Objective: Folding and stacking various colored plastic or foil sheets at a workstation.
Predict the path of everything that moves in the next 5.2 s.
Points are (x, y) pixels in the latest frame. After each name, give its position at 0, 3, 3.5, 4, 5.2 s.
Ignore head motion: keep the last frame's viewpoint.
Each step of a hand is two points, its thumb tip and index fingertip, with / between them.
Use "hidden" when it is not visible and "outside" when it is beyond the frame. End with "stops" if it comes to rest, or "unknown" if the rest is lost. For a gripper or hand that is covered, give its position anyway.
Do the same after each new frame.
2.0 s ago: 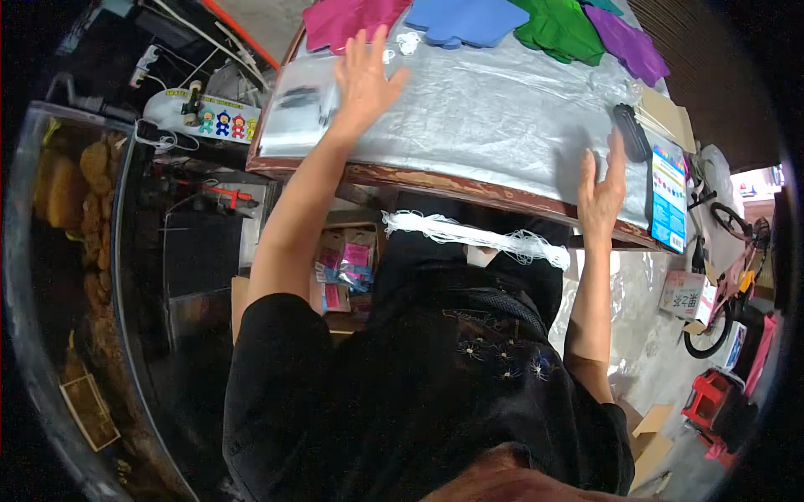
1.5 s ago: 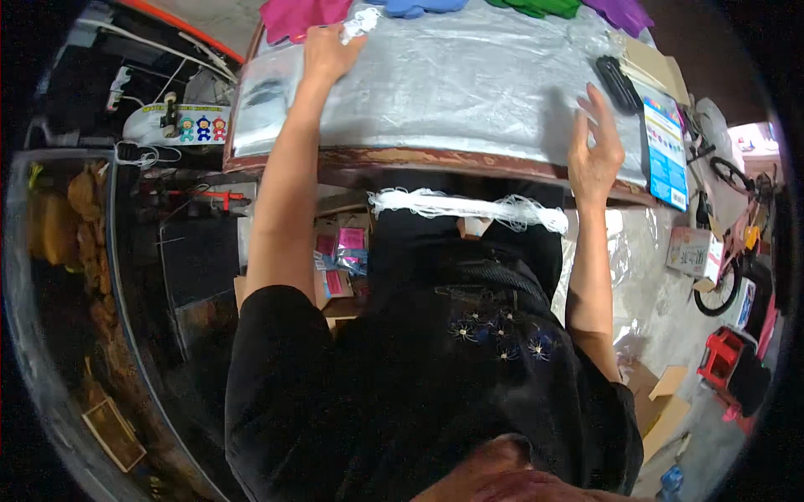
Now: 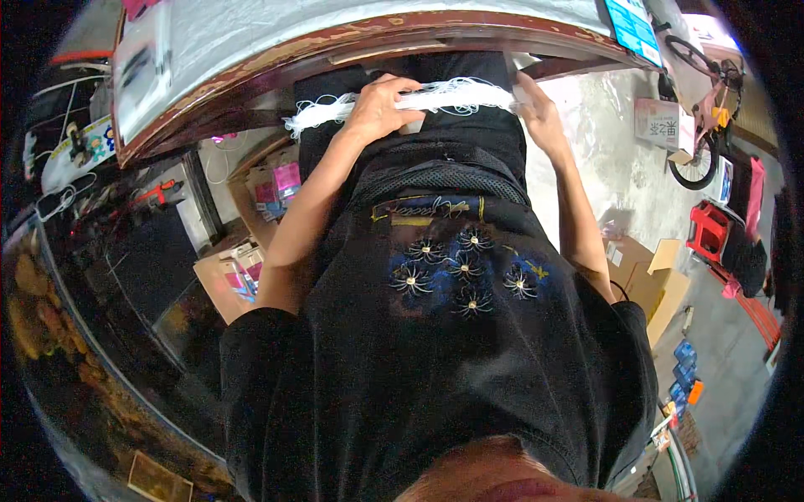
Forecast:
white string piece: hidden (590, 82) outside outside outside
left hand: (418, 106)/(416, 93) (632, 41)/(608, 67) unknown

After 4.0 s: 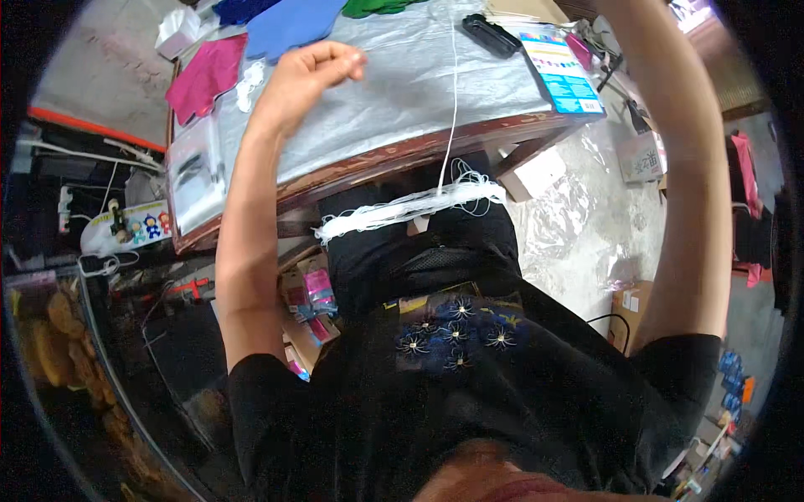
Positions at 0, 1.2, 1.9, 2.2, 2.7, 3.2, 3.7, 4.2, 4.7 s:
white string piece: (454, 88) (409, 83) (366, 104) (372, 107) (349, 101) hidden hidden hidden (281, 124)
left hand: (360, 59)/(370, 62) (409, 65)/(389, 43) (310, 53)/(390, 33) (319, 59)/(384, 37) (319, 72)/(377, 49) (324, 94)/(378, 44) (324, 96)/(372, 54) (321, 104)/(343, 78) (238, 95)/(248, 76)
right hand: outside (406, 86)/(409, 72) (380, 119)/(370, 105) (377, 122)/(368, 104) (384, 135)/(363, 125) (339, 142)/(321, 67) (334, 150)/(316, 66) (341, 122)/(333, 74) (285, 119)/(281, 111)

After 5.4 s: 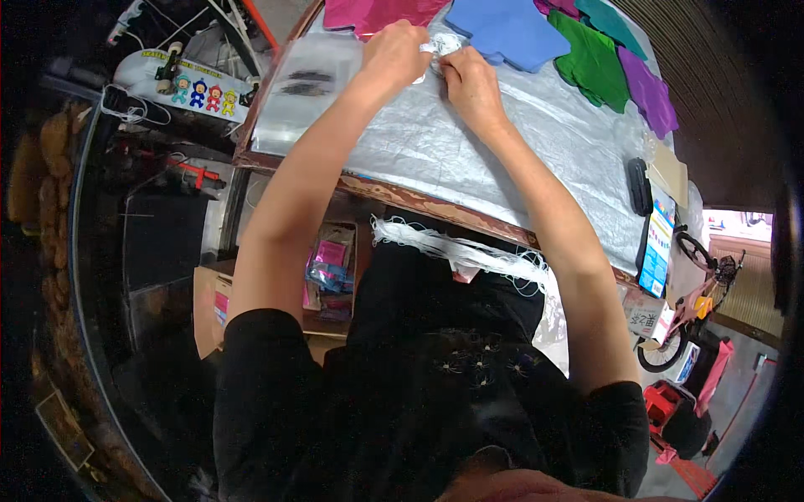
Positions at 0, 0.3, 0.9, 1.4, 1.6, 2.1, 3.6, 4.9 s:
long bundle of white strings: (462, 252) (462, 252) (472, 258) (493, 262) (486, 258) (460, 253) (471, 269) (514, 310)
white string piece: (438, 63) (463, 104) hidden hidden hidden hidden hidden hidden
white string piece: hidden hidden hidden hidden hidden hidden (488, 255) (641, 288)
left hand: (426, 49)/(422, 38) (418, 72)/(406, 60) (412, 246)/(414, 237) (521, 283)/(524, 278) (507, 270)/(508, 266) (413, 248)/(412, 234) (472, 251)/(470, 242) (668, 232)/(664, 225)
right hand: (446, 64)/(442, 60) (467, 96)/(465, 91) (565, 299)/(561, 295) (584, 296)/(583, 288) (583, 309)/(581, 300) (535, 285)/(536, 269) (551, 302)/(558, 282) (690, 259)/(669, 233)

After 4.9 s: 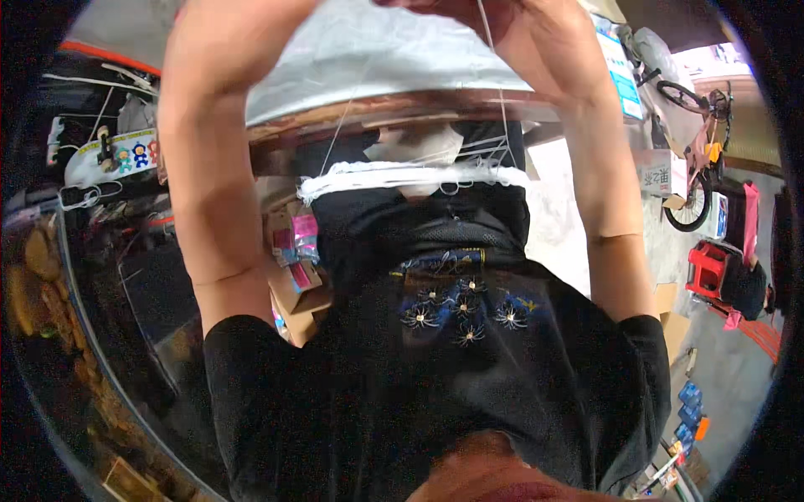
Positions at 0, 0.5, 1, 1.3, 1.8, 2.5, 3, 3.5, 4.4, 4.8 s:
white string piece: (487, 38) (573, 8) outside outside outside (397, 11) (419, 15) (400, 10) (395, 53) (385, 41)

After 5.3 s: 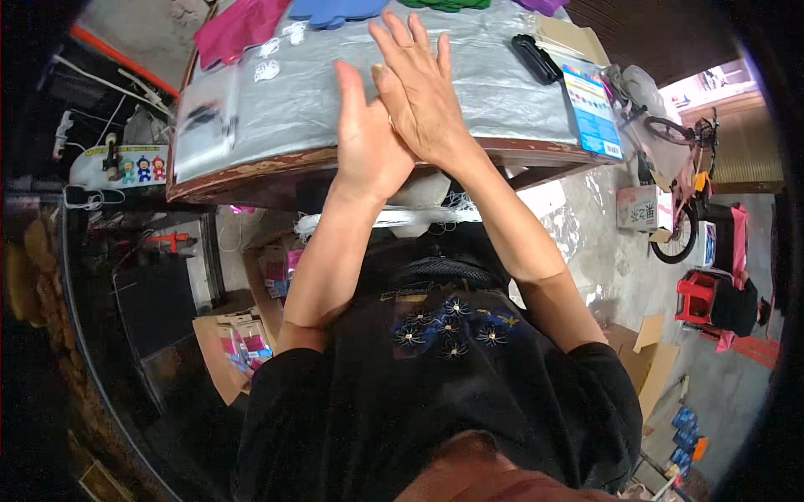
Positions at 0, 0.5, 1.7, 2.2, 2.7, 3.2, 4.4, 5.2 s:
pink foil sheet: (239, 29) (239, 29) (239, 29) (239, 29) (253, 20) (256, 22) hidden (421, 53)
left hand: (339, 62)/(413, 41) (352, 108)/(423, 60) (309, 17)/outside (254, 29)/(254, 28) (236, 20)/(232, 23) (237, 19)/(231, 24) outside (388, 67)/(401, 56)
right hand: (369, 78)/(378, 28) (368, 205)/(318, 105) (510, 84)/(509, 62) (490, 81)/(485, 62) (350, 15)/outside (261, 23)/(262, 12) outside (463, 52)/(457, 27)

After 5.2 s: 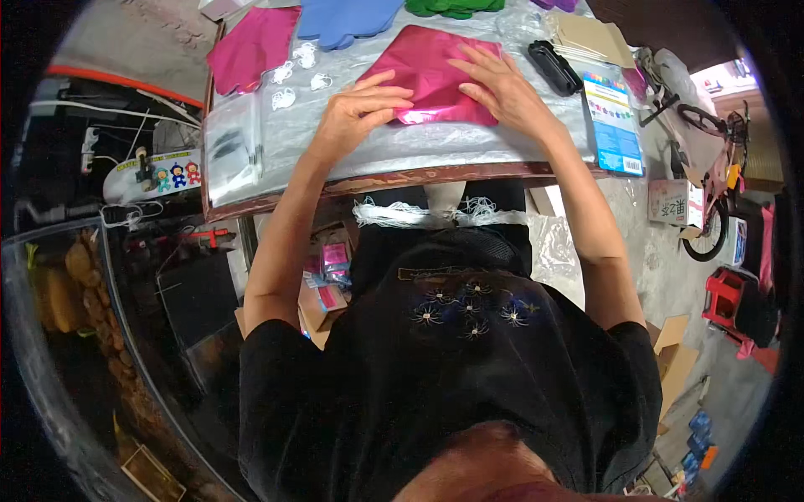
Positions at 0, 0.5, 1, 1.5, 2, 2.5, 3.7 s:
pink foil sheet: (433, 75) (436, 92) (437, 95) stops
light blue foil sheet: (349, 18) (349, 18) outside outside outside outside outside
left hand: (395, 113)/(407, 100) (353, 46)/(357, 36) (360, 26)/(354, 23) (356, 18)/(351, 23) (353, 16)/(349, 21) outside/(337, 2) (384, 40)/(390, 30)
right hand: (469, 87)/(461, 59) (458, 94)/(450, 56) (441, 79)/(434, 47) (386, 24)/(371, 5) (381, 30)/(367, 6) (385, 27)/(373, 14) (469, 3)/(437, 21)

